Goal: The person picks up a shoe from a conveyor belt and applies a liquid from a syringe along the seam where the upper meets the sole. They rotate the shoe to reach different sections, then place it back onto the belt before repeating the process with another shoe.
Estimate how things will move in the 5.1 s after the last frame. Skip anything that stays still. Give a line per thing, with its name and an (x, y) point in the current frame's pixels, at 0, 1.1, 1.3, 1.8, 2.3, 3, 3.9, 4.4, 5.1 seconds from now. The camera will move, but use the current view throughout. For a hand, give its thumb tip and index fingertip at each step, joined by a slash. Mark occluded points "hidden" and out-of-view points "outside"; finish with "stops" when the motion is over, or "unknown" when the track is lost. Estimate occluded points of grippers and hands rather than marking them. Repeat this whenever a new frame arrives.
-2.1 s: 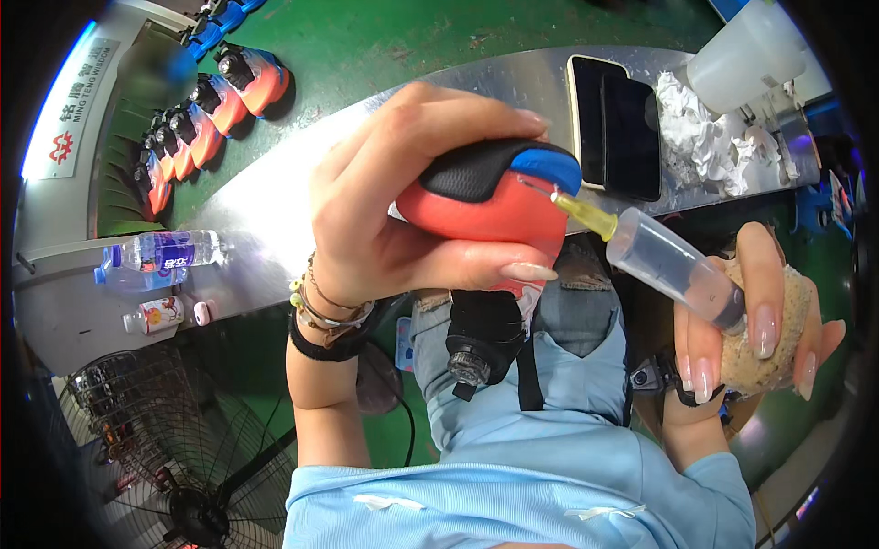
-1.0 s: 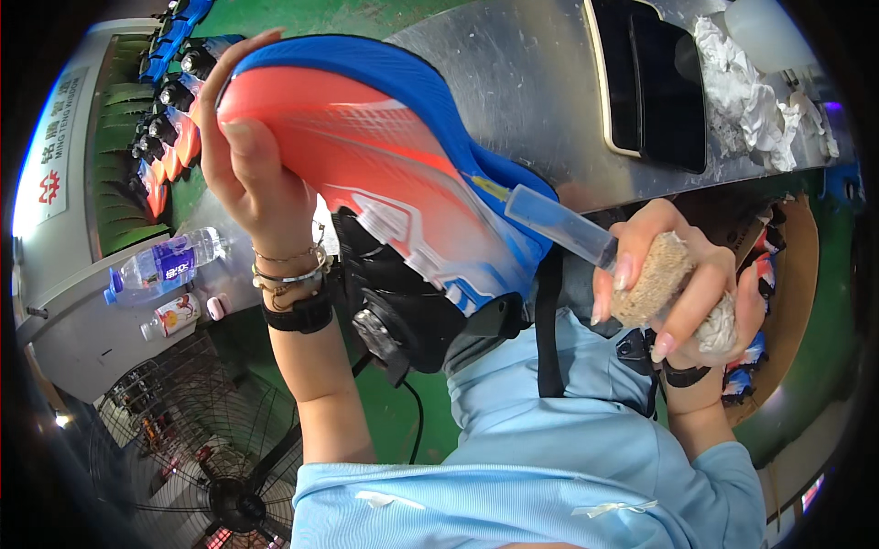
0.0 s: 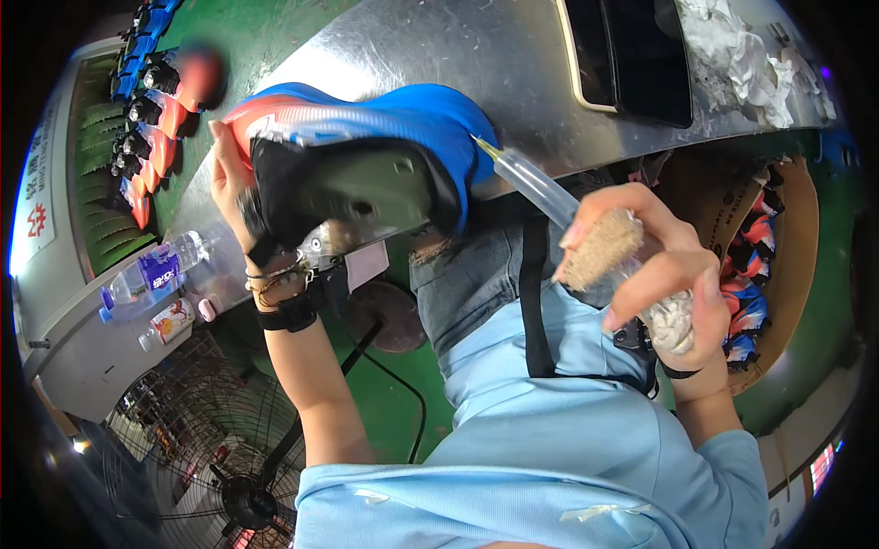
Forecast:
syringe with yellow needle and padded grip: (556, 203) (554, 230) (608, 284) (700, 272) (697, 252) (654, 260) (741, 130) (757, 154) (768, 128)
coral and blue sneaker: (360, 158) (426, 223) (425, 222) (452, 170) (443, 135) (400, 102) (194, 68) stops
left hand: (222, 130)/(256, 124) (465, 329)/(480, 271) (502, 310)/(524, 226) (557, 211)/(571, 133) (562, 135)/(574, 85) (507, 80)/(538, 76) (262, 7)/outside unknown
right hand: (737, 277)/(617, 325) (731, 228)/(654, 327) (715, 383)/(695, 403) (812, 416)/(717, 458) (788, 439)/(688, 448) (716, 461)/(634, 414) (771, 237)/(726, 217) (778, 277)/(743, 248) (787, 220)/(749, 206)

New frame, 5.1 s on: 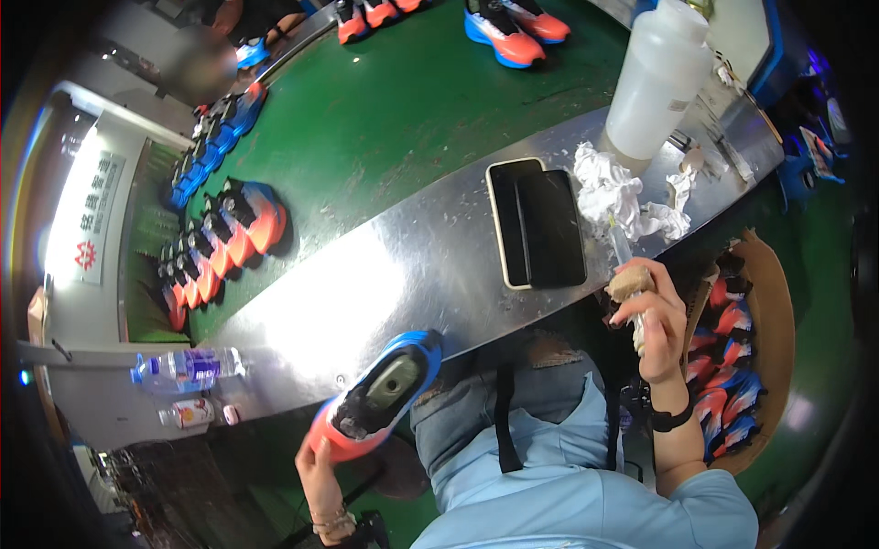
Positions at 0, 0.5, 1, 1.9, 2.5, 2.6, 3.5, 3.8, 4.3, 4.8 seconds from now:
syringe with yellow needle and padded grip: (624, 258) (575, 343) (506, 350) (471, 356) (494, 373) (495, 369) (449, 355) (442, 369) (481, 389) (548, 372)
coral and blue sneaker: (376, 398) (301, 446) (354, 380) (362, 348) (371, 350) (373, 346) (386, 366) (404, 382) (412, 375) (420, 342)
left hand: (323, 437)/(324, 421) (398, 349)/(352, 297) (412, 392)/(364, 295) (298, 327)/(275, 287) (268, 294)/(255, 277) (267, 292)/(256, 280) (337, 424)/(338, 412) (422, 454)/(420, 424) (461, 440)/(472, 398) (470, 364)/(487, 316)
right hand: (646, 312)/(624, 316) (731, 398)/(652, 394) (641, 349)/(571, 372) (591, 323)/(554, 412) (587, 361)/(555, 423) (586, 362)/(554, 421) (519, 379)/(496, 401) (517, 394)/(490, 397) (550, 402)/(544, 437) (626, 411)/(601, 469)

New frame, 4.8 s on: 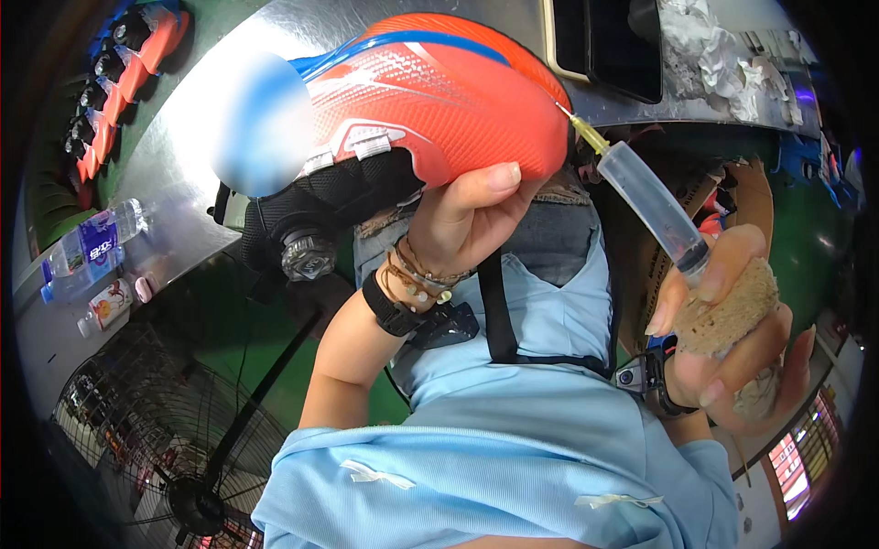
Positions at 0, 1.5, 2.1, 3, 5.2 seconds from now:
syringe with yellow needle and padded grip: (659, 217) (722, 133) (724, 122) (743, 111) (534, 122)
coral and blue sneaker: (398, 124) outside (162, 25) stops
left hand: (491, 171)/(515, 102) outside outside outside unknown
right hand: (807, 338)/(719, 406) (792, 334)/(702, 284) (755, 210)/(711, 198) (786, 216)/(735, 197) (787, 193)/(668, 297)

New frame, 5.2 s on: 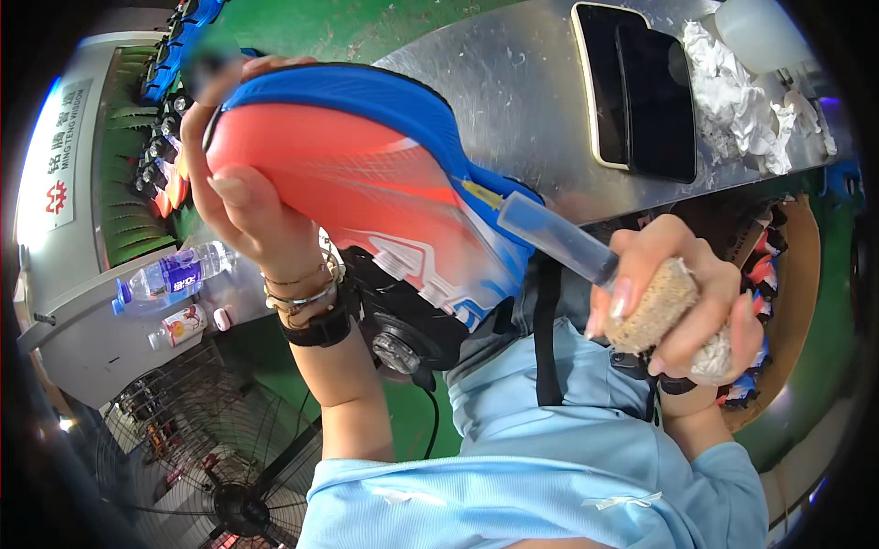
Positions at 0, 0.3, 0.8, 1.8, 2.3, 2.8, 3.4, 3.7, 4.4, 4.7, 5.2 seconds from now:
syringe with yellow needle and padded grip: (570, 247) (560, 265) (577, 268) (535, 231) (560, 280) (661, 313) (686, 303) (683, 292) (650, 299) (689, 280) (746, 173)
coral and blue sneaker: (385, 206) (391, 203) (391, 202) (422, 231) (456, 258) (482, 243) (498, 210) (500, 190) (499, 169) (472, 131) (241, 61)
left hand: (207, 188)/(242, 69) (188, 147)/(233, 72) (208, 127)/(217, 106) (379, 328)/(393, 304) (473, 348)/(477, 300) (540, 289)/(560, 212) (575, 224)/(594, 175) (576, 191)/(591, 155) (562, 149)/(582, 144) (533, 127)/(554, 121) (252, 85)/(271, 77)
right hand: (769, 300)/(666, 379) (727, 301)/(640, 369) (710, 317)/(636, 367) (653, 251)/(590, 313) (680, 310)/(626, 361) (761, 412)/(708, 444) (771, 432)/(693, 445) (759, 454)/(676, 443) (680, 471)/(636, 429) (702, 461)/(659, 414) (780, 273)/(735, 259)

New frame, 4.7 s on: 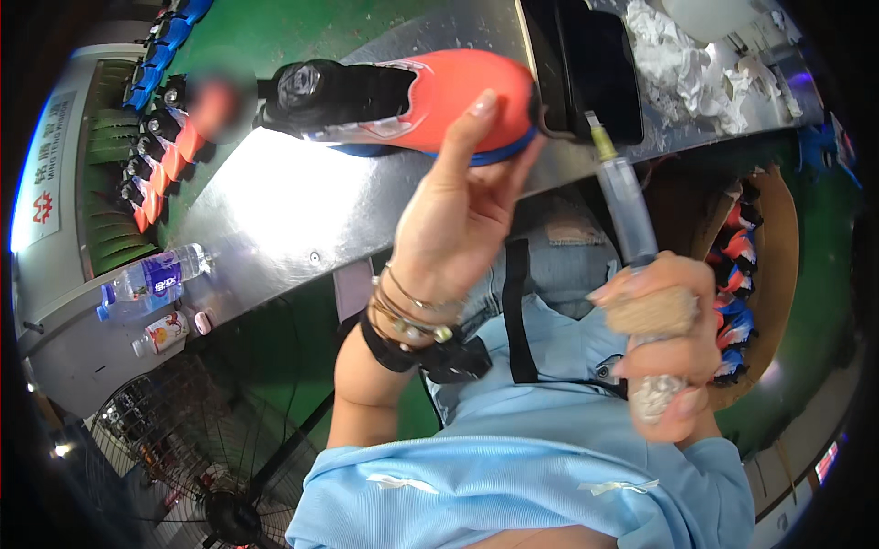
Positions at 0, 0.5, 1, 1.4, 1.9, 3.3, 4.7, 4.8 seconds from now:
syringe with yellow needle and padded grip: (632, 222) (691, 128) (695, 156) (690, 133) (713, 134) (587, 183) (507, 201) (504, 196)
coral and blue sneaker: (405, 106) (218, 75) (214, 83) stops
coral and blue sneaker: hidden outside outside outside (371, 181) (195, 221) (345, 183) (344, 177)
left hand: (467, 102)/(490, 98) (227, 95)/(244, 87) outside outside (290, 24)/(304, 16) (310, 236)/(244, 61) (209, 128)/(209, 125) (213, 129)/(214, 128)
right hand: (679, 406)/(624, 364) (739, 217)/(690, 212) (747, 233)/(696, 237) (737, 237)/(694, 228) (711, 205)/(699, 167) (850, 264)/(718, 327) (643, 227)/(576, 299) (636, 228)/(571, 297)

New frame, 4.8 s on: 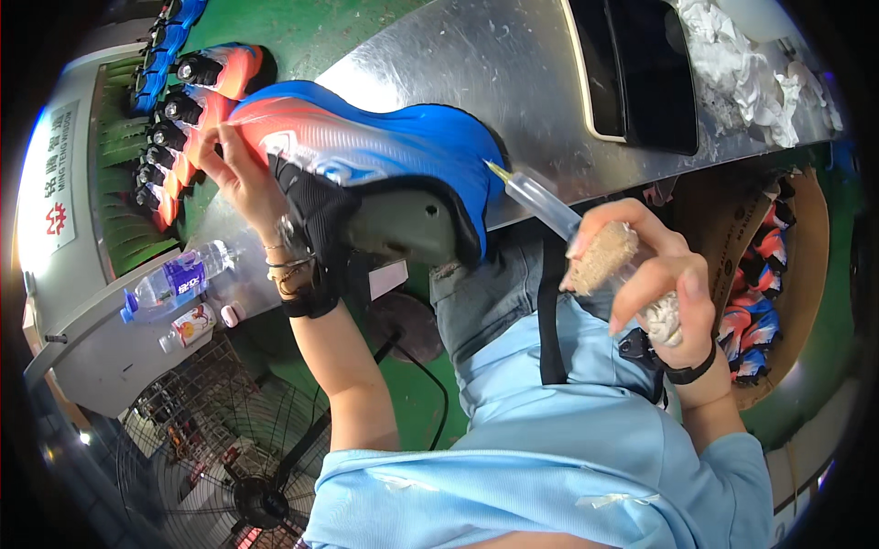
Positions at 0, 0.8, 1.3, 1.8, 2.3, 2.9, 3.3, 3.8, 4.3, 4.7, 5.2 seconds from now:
syringe with yellow needle and padded grip: (554, 214) (507, 221) (546, 277) (663, 301) (662, 285) (629, 283) (732, 270) (766, 163) (753, 169) (761, 172) (764, 152)
coral and blue sneaker: (371, 172) (407, 225) (428, 251) (447, 216) (448, 204) (388, 238) (375, 149) (229, 43) stops
left hand: (221, 130)/(223, 127) (380, 324)/(396, 303) (470, 337)/(492, 274) (542, 240)/(560, 162) (566, 193)/(578, 130) (509, 142)/(535, 130) (479, 110)/(511, 109) (233, 70)/(249, 63) outside outside (331, 341)/(348, 318)
right hand: (695, 270)/(616, 326) (625, 244)/(572, 307) (717, 303)/(638, 373) (770, 431)/(693, 447) (753, 465)/(666, 451) (678, 470)/(625, 430) (728, 484)/(679, 422) (786, 280)/(745, 254) (784, 273)/(749, 266) (785, 295)/(761, 283) (776, 248)/(750, 246)

